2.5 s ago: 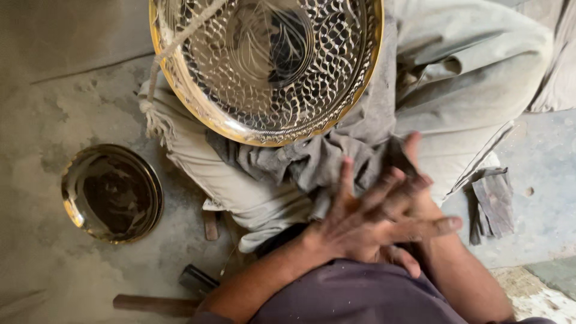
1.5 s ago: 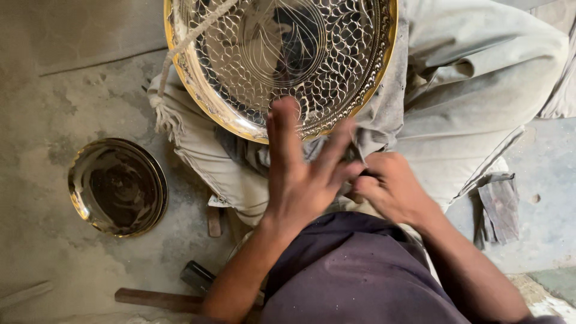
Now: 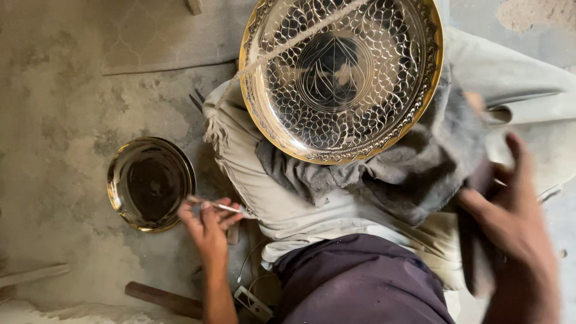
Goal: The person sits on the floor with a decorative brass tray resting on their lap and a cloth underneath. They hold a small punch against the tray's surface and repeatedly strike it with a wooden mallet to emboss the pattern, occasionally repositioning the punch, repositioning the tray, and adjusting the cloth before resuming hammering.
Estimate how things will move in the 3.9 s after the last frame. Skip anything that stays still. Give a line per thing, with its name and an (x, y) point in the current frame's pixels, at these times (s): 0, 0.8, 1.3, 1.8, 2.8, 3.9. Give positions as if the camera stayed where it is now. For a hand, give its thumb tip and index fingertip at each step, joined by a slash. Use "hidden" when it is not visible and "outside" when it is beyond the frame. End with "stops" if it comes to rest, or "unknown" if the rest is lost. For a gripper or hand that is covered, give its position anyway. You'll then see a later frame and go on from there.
small metal punch: (216, 205) (313, 88) (339, 85) (340, 90) stops
wooden mallet stick: (477, 202) (551, 164) (515, 56) (447, 30) (441, 60) (446, 81)
left hand: (209, 199)/(198, 190) (327, 97)/(321, 85) (344, 101)/(343, 75) (344, 106)/(342, 82) (346, 106)/(345, 77) (345, 104)/(346, 77)
right hand: (460, 189)/(506, 138) (523, 169)/(520, 181) (462, 121)/(474, 89) (464, 78)/(450, 39) (473, 63)/(447, 49) (469, 111)/(452, 85)

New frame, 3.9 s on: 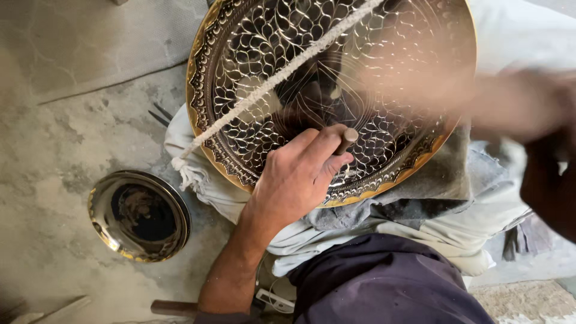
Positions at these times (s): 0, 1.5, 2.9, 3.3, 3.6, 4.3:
wooden mallet stick: (477, 101) (531, 82) (527, 78) (486, 64) (544, 62) (473, 102)
left hand: (352, 160)/(350, 127) (344, 154)/(338, 127) stops
right hand: (509, 142)/(486, 107) (498, 114)/(488, 77) (498, 124)/(492, 100) (501, 118)/(500, 73) (503, 121)/(501, 57) (545, 154)/(524, 101)

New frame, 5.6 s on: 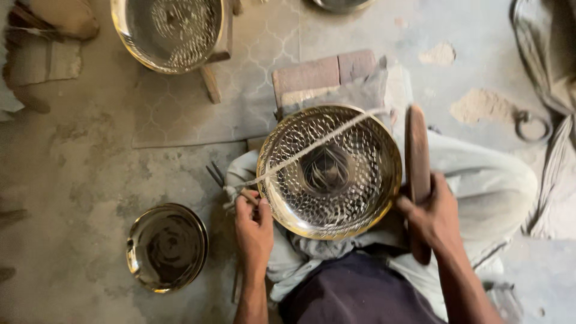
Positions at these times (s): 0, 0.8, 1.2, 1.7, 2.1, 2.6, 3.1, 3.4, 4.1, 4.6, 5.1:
small metal punch: (248, 197) (327, 189) (328, 189) (327, 193) (326, 191) (324, 189) (326, 194) (325, 191) stops
wooden mallet stick: (418, 180) (424, 149) (415, 137) (395, 172) (390, 181) (410, 143) (376, 172) (385, 167) (378, 171) (391, 169) (372, 175)
left hand: (264, 202)/(259, 198) (336, 195)/(330, 183) (337, 195)/(331, 187) (334, 197)/(328, 191) (332, 198)/(327, 187) (330, 196)/(326, 185) (331, 199)/(327, 187) (331, 199)/(327, 185) (328, 196)/(324, 183) stops
right hand: (398, 198)/(422, 175) (416, 176)/(431, 151) (402, 170)/(408, 147) (412, 173)/(402, 157) (418, 188)/(407, 163) (391, 174)/(373, 160) (408, 174)/(392, 145) (411, 183)/(396, 158) (415, 183)/(393, 163) (418, 185)/(400, 163) (391, 171)/(378, 159)

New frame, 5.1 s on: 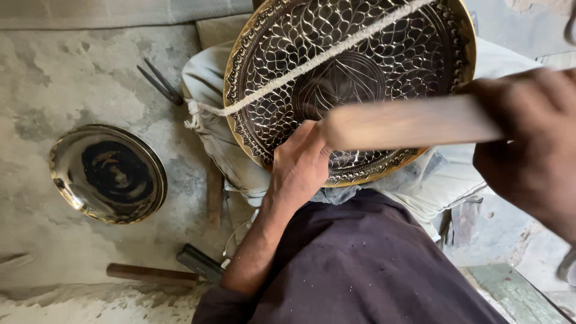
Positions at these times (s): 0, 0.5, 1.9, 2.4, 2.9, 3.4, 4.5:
wooden mallet stick: (436, 121) (523, 79) (474, 90) (439, 111) (425, 120) (466, 96) (465, 89)
right hand: (473, 118)/(460, 98) (473, 116)/(465, 107) (488, 139)/(482, 107) (457, 128)/(476, 87) (472, 139)/(469, 88) (474, 135)/(465, 94) (464, 136)/(453, 108)

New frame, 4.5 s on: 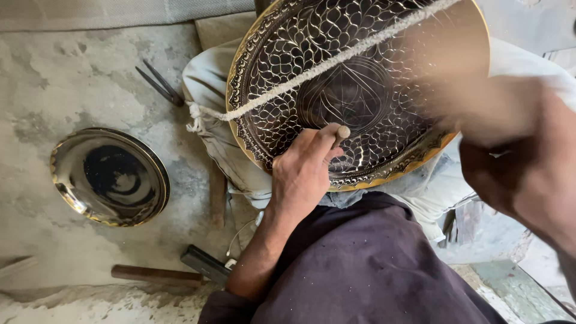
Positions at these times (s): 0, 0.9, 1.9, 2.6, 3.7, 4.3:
small metal punch: (340, 137) (339, 139) (241, 180) (340, 166) (342, 144) (342, 145)
wooden mallet stick: (477, 95) (438, 118) (539, 147) (504, 187) (467, 109) (445, 96)
left hand: (340, 146)/(342, 122) (335, 146)/(339, 125) (272, 186)/(261, 180) (343, 194)/(331, 165) (356, 156)/(346, 140) (356, 155)/(344, 142)
right hand: (475, 143)/(465, 114) (470, 135)/(471, 97) (487, 185)/(518, 169) (470, 192)/(485, 180) (526, 125)/(504, 80) (504, 139)/(484, 69)

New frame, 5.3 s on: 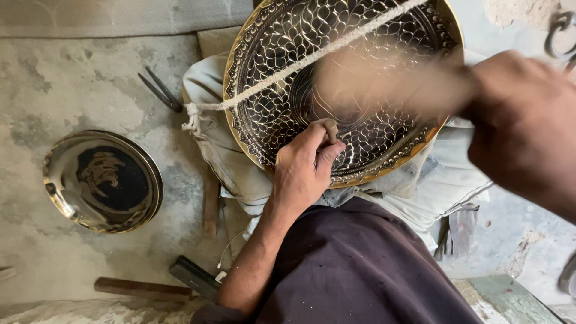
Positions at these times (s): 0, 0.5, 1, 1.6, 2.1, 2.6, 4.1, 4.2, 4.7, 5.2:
wooden mallet stick: (414, 88) (413, 102) (427, 71) (495, 48) (436, 55) (450, 47) (410, 83) (473, 49) (467, 54) (446, 57)
right hand: (472, 107)/(440, 77) (488, 105)/(459, 61) (468, 111)/(462, 54) (466, 105)/(468, 46) (489, 96)/(477, 41) (489, 98)/(440, 57) (474, 101)/(441, 58) (460, 103)/(462, 33) (458, 107)/(457, 44) (468, 113)/(448, 61)

